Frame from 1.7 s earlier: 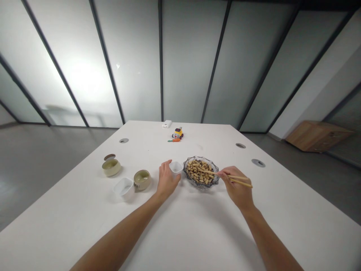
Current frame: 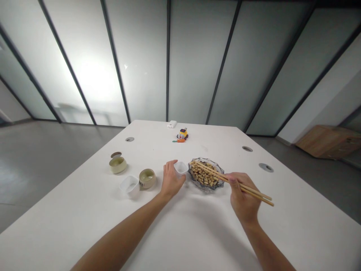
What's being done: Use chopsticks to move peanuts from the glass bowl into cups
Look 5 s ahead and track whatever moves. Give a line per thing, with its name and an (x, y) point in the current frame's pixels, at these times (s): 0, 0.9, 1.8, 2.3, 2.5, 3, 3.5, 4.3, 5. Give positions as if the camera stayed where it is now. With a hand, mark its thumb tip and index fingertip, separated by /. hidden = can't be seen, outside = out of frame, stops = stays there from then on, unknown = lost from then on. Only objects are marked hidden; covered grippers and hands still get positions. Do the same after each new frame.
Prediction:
pair of wooden chopsticks: (230, 181) (235, 177) (225, 181) (222, 180) (223, 181) (218, 183) (223, 179) stops
left hand: (181, 175)/(178, 162) (178, 178)/(174, 161) (179, 179)/(175, 164) (180, 180)/(176, 164) (180, 180)/(176, 164) (181, 181)/(176, 165) stops
right hand: (230, 176)/(225, 178) (234, 172)/(229, 175) (220, 178)/(218, 180) (218, 178)/(215, 180) (220, 177)/(216, 179) (216, 179)/(212, 180) (220, 178)/(218, 179) (222, 176)/(218, 177) (222, 177)/(218, 175)

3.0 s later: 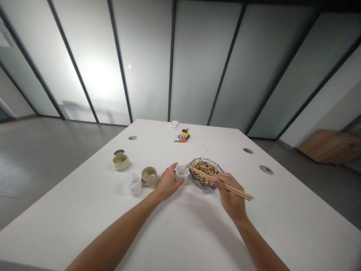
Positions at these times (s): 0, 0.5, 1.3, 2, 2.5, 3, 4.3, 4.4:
pair of wooden chopsticks: (218, 182) (223, 178) (226, 178) (224, 179) (218, 181) (221, 178) (220, 182) (221, 182)
right hand: (216, 178)/(212, 179) (221, 177)/(218, 178) (222, 175)/(219, 176) (222, 176)/(218, 174) (213, 179)/(210, 179) (218, 176)/(215, 177) (215, 179)/(213, 180) (216, 179)/(213, 180)

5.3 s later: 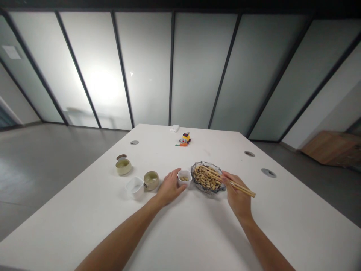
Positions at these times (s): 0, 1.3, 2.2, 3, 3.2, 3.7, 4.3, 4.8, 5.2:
right hand: (223, 177)/(221, 173) (222, 177)/(218, 178) (230, 176)/(224, 178) (227, 179)/(221, 180) (232, 175)/(226, 177) (226, 177)/(220, 177) (219, 181)/(216, 181) (222, 180)/(217, 178) (219, 181)/(215, 180)

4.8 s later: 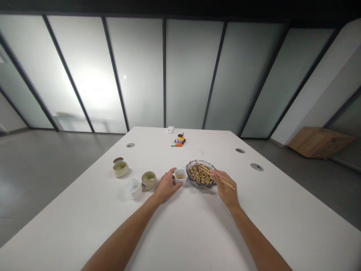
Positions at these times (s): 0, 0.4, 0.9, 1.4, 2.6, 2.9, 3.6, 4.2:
right hand: (213, 175)/(210, 173) (211, 176)/(208, 175) (215, 173)/(211, 173) (217, 173)/(210, 174) (220, 171)/(215, 172) (219, 171)/(213, 175) (214, 175)/(209, 177) (210, 177)/(207, 178)

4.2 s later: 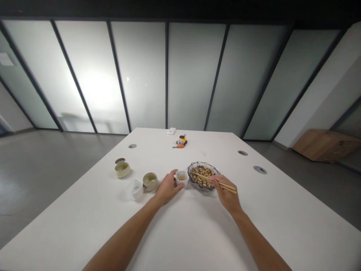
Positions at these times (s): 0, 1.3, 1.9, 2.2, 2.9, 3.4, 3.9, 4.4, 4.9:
pair of wooden chopsticks: (215, 182) (220, 180) (225, 180) (225, 179) (225, 178) (227, 178) (218, 182) (233, 179) (234, 179)
right hand: (212, 179)/(209, 181) (219, 176)/(215, 177) (223, 175)/(219, 177) (221, 176)/(218, 177) (223, 175)/(219, 176) (225, 174)/(221, 176) (218, 178)/(212, 180) (235, 173)/(228, 176) (233, 172)/(228, 175)

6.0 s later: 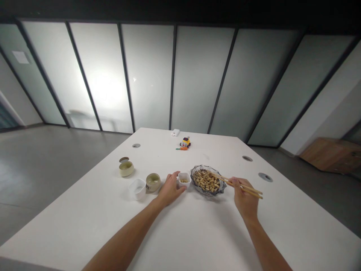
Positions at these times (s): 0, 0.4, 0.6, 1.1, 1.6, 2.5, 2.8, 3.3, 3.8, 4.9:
pair of wooden chopsticks: (235, 184) (231, 185) (221, 188) (234, 185) (229, 184) (224, 184) (228, 186) (224, 187) (231, 183) (229, 186)
right hand: (234, 178)/(230, 182) (232, 180)/(226, 181) (220, 184)/(215, 185) (230, 181)/(226, 182) (224, 181)/(221, 183) (225, 180)/(219, 180) (224, 183)/(221, 183) (218, 184)/(216, 184) (231, 178)/(227, 181) (230, 180)/(226, 182)

